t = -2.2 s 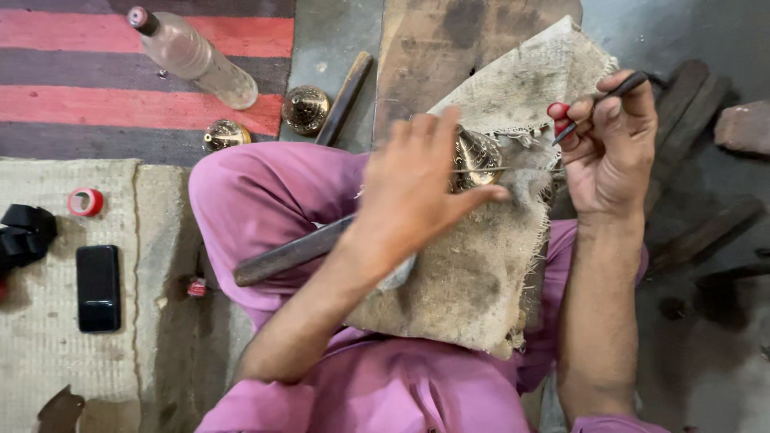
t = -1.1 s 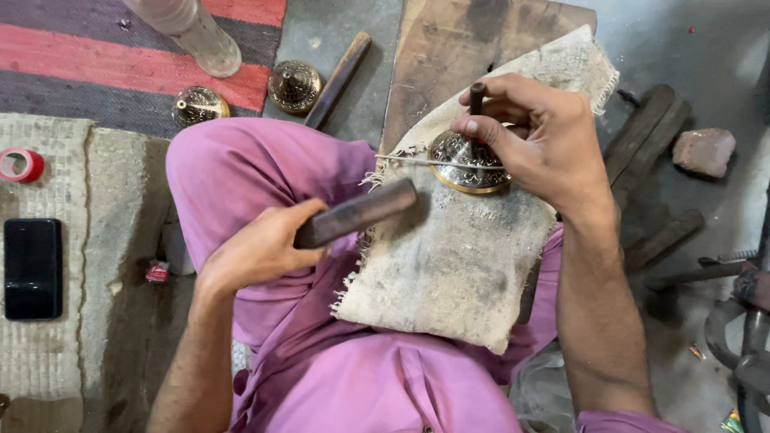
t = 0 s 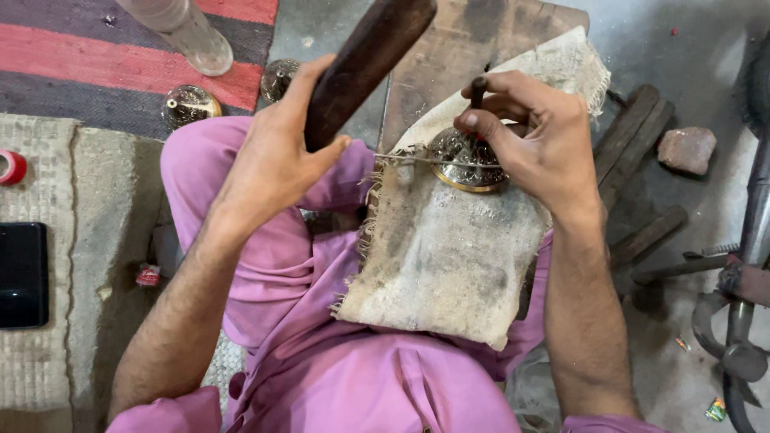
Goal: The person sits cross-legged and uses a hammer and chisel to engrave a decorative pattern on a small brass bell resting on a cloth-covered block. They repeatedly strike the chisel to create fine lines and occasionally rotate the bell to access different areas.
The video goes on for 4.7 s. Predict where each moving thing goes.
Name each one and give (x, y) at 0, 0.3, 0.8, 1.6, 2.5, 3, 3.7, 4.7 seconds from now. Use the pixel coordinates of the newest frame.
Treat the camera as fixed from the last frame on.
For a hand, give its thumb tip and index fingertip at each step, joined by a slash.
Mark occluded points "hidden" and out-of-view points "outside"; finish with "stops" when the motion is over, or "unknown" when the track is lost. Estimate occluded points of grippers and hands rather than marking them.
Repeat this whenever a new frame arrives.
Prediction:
dark wooden mallet stick: (340, 94) (334, 69) (372, 92) (362, 69) (332, 79) (362, 92) (369, 102) (369, 87)
left hand: (350, 139)/(332, 58) (365, 120)/(325, 26) (342, 115)/(361, 40) (345, 113)/(371, 41) (391, 146)/(358, 80) (344, 127)/(376, 57) (344, 128)/(357, 53) (343, 122)/(370, 57)
right hand: (472, 114)/(474, 89) (469, 116)/(471, 89) (472, 113)/(473, 89) (474, 115)/(470, 89) (475, 125)/(470, 101) (471, 133)/(466, 111) (467, 127)/(467, 108) (468, 125)/(463, 102)

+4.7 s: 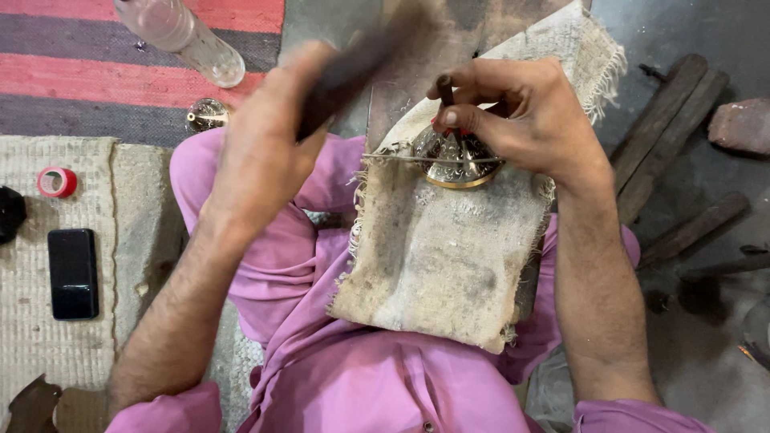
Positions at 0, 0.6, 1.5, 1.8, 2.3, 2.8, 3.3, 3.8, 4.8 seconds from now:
dark wooden mallet stick: (334, 87) (332, 62) (391, 99) (369, 102) (388, 76) (400, 91) (409, 72) (414, 82) (335, 175)
small metal chisel: (452, 114) (453, 115) (464, 121) (463, 114) (460, 119) (461, 116) (460, 114) (463, 113) (592, 57)
left hand: (318, 124)/(328, 56) (321, 121)/(336, 50) (322, 126)/(332, 54) (308, 134)/(330, 62) (345, 112)/(326, 35) (328, 117)/(339, 42) (342, 108)/(341, 24) (338, 114)/(347, 40) (325, 211)/(321, 161)
right hand: (445, 117)/(437, 93) (447, 121)/(441, 101) (460, 129)/(447, 104) (455, 117)/(448, 99) (452, 122)/(449, 99) (453, 115)/(448, 90) (457, 115)/(450, 85) (461, 116)/(450, 93) (598, 57)/(584, 46)

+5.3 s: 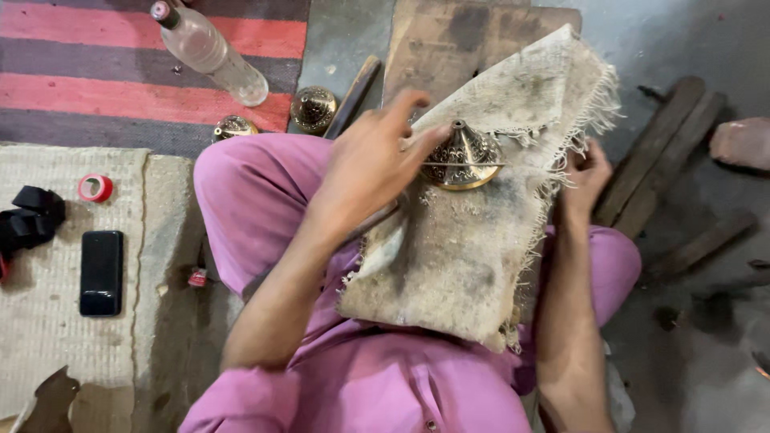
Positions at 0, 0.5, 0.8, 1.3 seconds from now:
engraved brass bell: (461, 155) (443, 95) (222, 58) (158, 139)
left hand: (441, 135)/(418, 102) (470, 130)/(438, 28) (277, 94)/(163, 24) (164, 120)/(123, 104)
right hand: (566, 129)/(579, 100) (536, 125)/(527, 107) (501, 113)/(489, 101) (526, 173)/(516, 167)

